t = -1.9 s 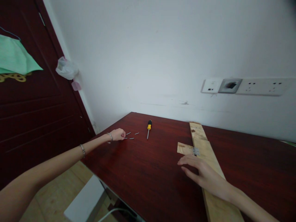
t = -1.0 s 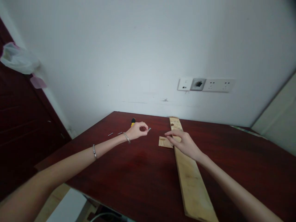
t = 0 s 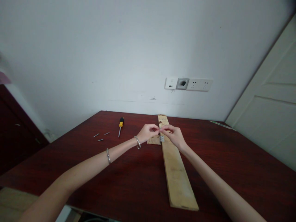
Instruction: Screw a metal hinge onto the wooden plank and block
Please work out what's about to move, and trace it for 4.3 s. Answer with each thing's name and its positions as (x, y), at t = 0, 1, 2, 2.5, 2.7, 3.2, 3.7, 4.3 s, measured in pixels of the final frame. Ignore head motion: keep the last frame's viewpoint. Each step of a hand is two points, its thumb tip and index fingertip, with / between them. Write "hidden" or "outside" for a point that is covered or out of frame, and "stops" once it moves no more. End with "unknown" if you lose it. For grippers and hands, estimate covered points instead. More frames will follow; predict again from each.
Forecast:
small silver screw: (160, 130) (163, 136) (162, 138) stops
left hand: (160, 132)/(160, 132) (143, 123)/(144, 124) (141, 125)/(142, 125) (142, 125)/(142, 126) (142, 124)/(142, 124) (119, 122)/(120, 122) (96, 141)/(96, 141) (100, 139)/(101, 140)
right hand: (161, 130)/(160, 130) (164, 133)/(163, 134) (164, 135)/(163, 136) (163, 136)/(163, 133) (164, 134)/(164, 130) (170, 130)/(168, 131) stops

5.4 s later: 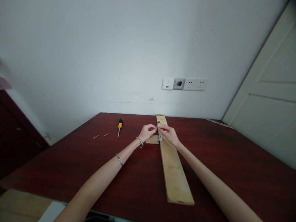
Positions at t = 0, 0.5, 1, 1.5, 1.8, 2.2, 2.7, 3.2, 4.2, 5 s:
small silver screw: (157, 128) (157, 130) (162, 135) (162, 137) stops
small silver screw: (96, 136) (96, 136) (96, 136) (96, 136) (96, 136) (96, 136) (96, 136) (96, 136) (95, 138) (116, 122)
left hand: (157, 130)/(156, 130) (158, 131)/(158, 131) (150, 128)/(151, 127) (148, 128)/(149, 127) (148, 128)/(149, 127) (147, 128)/(149, 128) (148, 128)/(149, 128) (138, 120)/(139, 120) (95, 139)/(95, 139) (115, 124)/(115, 125)
right hand: (159, 129)/(157, 128) (158, 129)/(158, 129) (163, 135)/(163, 135) (162, 138)/(162, 138) (162, 139)/(162, 139) (162, 139)/(162, 140) (162, 140)/(162, 140) (165, 137)/(164, 136) stops

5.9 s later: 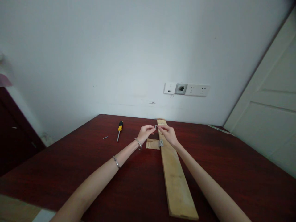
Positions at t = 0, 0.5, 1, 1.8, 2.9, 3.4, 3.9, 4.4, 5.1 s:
small silver screw: (156, 127) (156, 128) (162, 133) (161, 138) (160, 139) stops
left hand: (156, 129)/(156, 129) (156, 130)/(156, 130) (160, 144)/(158, 133) (157, 151)/(158, 136) stops
right hand: (159, 128)/(157, 128) (157, 128)/(156, 129) (161, 132)/(161, 133) (162, 136)/(161, 137) (161, 137)/(160, 138) stops

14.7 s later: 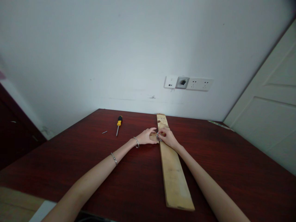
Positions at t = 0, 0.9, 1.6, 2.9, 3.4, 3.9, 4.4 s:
left hand: (156, 144)/(157, 129) (156, 144)/(156, 129) (156, 145)/(157, 129) (156, 145)/(157, 130) (126, 124)/(127, 122) (101, 134)/(102, 134) (103, 134)/(104, 134)

